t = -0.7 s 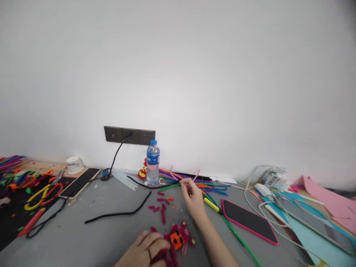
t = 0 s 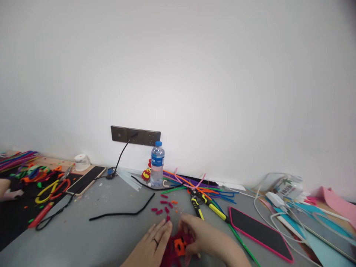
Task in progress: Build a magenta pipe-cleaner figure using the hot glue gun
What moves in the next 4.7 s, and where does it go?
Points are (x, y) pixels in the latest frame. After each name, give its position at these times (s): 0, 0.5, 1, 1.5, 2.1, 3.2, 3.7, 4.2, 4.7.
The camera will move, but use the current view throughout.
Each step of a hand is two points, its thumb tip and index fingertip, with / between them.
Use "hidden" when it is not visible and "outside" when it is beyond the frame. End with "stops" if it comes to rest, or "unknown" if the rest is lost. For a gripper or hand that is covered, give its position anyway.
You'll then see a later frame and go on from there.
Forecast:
black pipe cleaner: (157, 189) (157, 189) (157, 189) (157, 189) (157, 189) (157, 189) (158, 189) (167, 186) (166, 175)
orange and pink pipe-cleaner figure: (182, 243) (188, 238) (190, 237) (192, 209) (191, 203) (184, 215) stops
pile of magenta pipe-cleaner pieces: (170, 254) (174, 254) (178, 255) (181, 250) (190, 240) (168, 225) stops
left hand: (165, 254)/(171, 228) (173, 248)/(185, 236) (174, 253)/(186, 230) (174, 259)/(184, 240) (193, 261)/(200, 239) (150, 185)/(153, 186) (153, 189)/(156, 191) (164, 186)/(166, 188) (155, 177)/(153, 179)
right hand: (185, 264)/(181, 235) (197, 251)/(184, 233) (197, 246)/(189, 232) (193, 211)/(195, 207) (190, 205)/(193, 202) (191, 207)/(193, 208) (189, 201)/(194, 206) (174, 187)/(171, 183) (183, 179)/(178, 181)

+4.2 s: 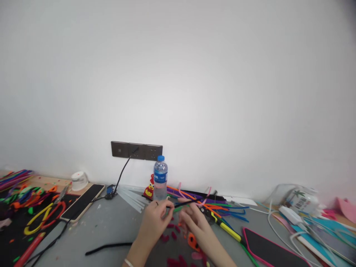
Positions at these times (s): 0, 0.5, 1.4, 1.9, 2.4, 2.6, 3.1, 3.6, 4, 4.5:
black pipe cleaner: (174, 207) (171, 194) (171, 208) (172, 199) (176, 199) (176, 199) (168, 198) (176, 207) (170, 204) (176, 210)
left hand: (169, 207)/(172, 210) (160, 197)/(158, 200) (164, 197)/(164, 197) (156, 191)/(158, 196) (156, 191)/(157, 196) (156, 190)/(157, 196) (142, 186)/(133, 181) (174, 209)/(180, 206) (175, 209)/(179, 209) (172, 208)/(174, 212)
right hand: (182, 210)/(177, 204) (190, 199)/(185, 201) (181, 205)/(177, 211) (198, 199)/(194, 198) (199, 196)/(195, 194) (200, 196)/(195, 195) (186, 202)/(188, 197) (177, 205)/(181, 203) (177, 210)/(178, 209) (177, 208)/(173, 208)

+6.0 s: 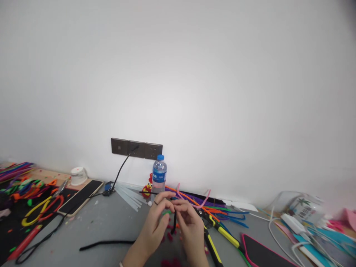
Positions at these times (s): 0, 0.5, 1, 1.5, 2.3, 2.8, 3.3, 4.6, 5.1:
black pipe cleaner: (174, 208) (173, 189) (173, 187) (187, 190) (186, 192) (187, 195) (185, 196) (189, 196) (182, 194)
left hand: (169, 211)/(175, 214) (177, 218)/(176, 218) (174, 216)/(173, 220) (177, 220)/(176, 223) (176, 216)/(178, 221) (174, 219)/(175, 223) (173, 223)/(176, 224) (172, 222)/(172, 214) (177, 228)/(169, 218)
right hand: (175, 209)/(173, 213) (183, 207)/(179, 208) (177, 205)/(174, 205) (181, 202)/(183, 212) (183, 201)/(182, 210) (182, 202)/(181, 212) (181, 202)/(178, 210) (184, 200)/(179, 206) (182, 201)/(176, 209)

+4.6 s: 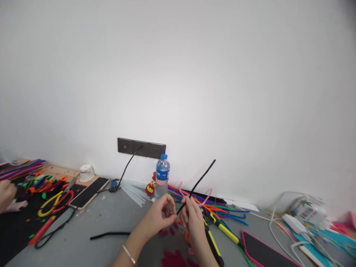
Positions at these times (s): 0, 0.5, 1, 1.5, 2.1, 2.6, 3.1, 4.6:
black pipe cleaner: (191, 193) (185, 192) (186, 193) (190, 193) (191, 194) (190, 193) (199, 193) (191, 193)
left hand: (175, 217)/(175, 210) (179, 222)/(172, 213) (183, 218)/(174, 221) (177, 216)/(174, 221) (178, 217)/(176, 213) (176, 219)/(170, 217) (182, 213)/(177, 215) (183, 218)/(179, 222)
right hand: (186, 196)/(181, 203) (184, 198)/(179, 205) (185, 197)/(181, 204) (187, 197)/(183, 202) (188, 196)/(183, 202) (187, 196)/(183, 202) (198, 194)/(195, 200) (190, 194)/(187, 202)

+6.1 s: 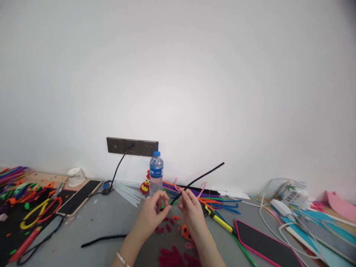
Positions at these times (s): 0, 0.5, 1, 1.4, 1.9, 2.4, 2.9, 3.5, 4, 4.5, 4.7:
black pipe cleaner: (187, 187) (186, 187) (179, 188) (181, 194) (176, 198) (174, 201) (174, 200) (175, 198) stops
left hand: (168, 206)/(168, 202) (166, 203)/(166, 199) (170, 210)/(169, 200) (168, 208)/(171, 205) (162, 201)/(172, 218) (167, 212)/(168, 211) (166, 208)/(169, 209) stops
right hand: (183, 191)/(182, 196) (182, 191)/(181, 196) (171, 198)/(173, 201) (181, 194)/(180, 191) (177, 197)/(176, 197) (169, 203)/(170, 206) (169, 202)/(168, 205) (168, 202)/(167, 202) stops

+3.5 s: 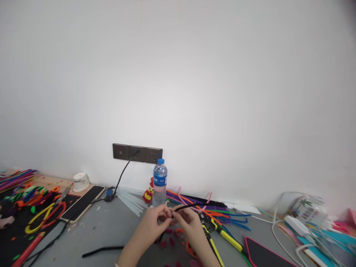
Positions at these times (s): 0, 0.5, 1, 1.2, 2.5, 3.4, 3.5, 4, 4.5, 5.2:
black pipe cleaner: (179, 208) (179, 210) (180, 208) (179, 208) (180, 211) (186, 203) (187, 203) (184, 204) (185, 199) (180, 202)
left hand: (170, 220)/(171, 220) (169, 219)/(170, 223) (172, 219)/(172, 220) (170, 218)/(171, 221) (169, 215)/(171, 217) (161, 213)/(160, 211) (160, 214)/(160, 211) (164, 213)/(166, 214) (169, 219)/(172, 224) (174, 228)/(174, 227)
right hand: (172, 212)/(171, 212) (172, 213)/(171, 213) (174, 211)/(172, 213) (172, 212)/(171, 213) (174, 210)/(173, 212) (212, 198)/(206, 203) (214, 199)/(207, 202) (178, 207)/(173, 208) (175, 209)/(174, 214) (175, 207)/(174, 216)

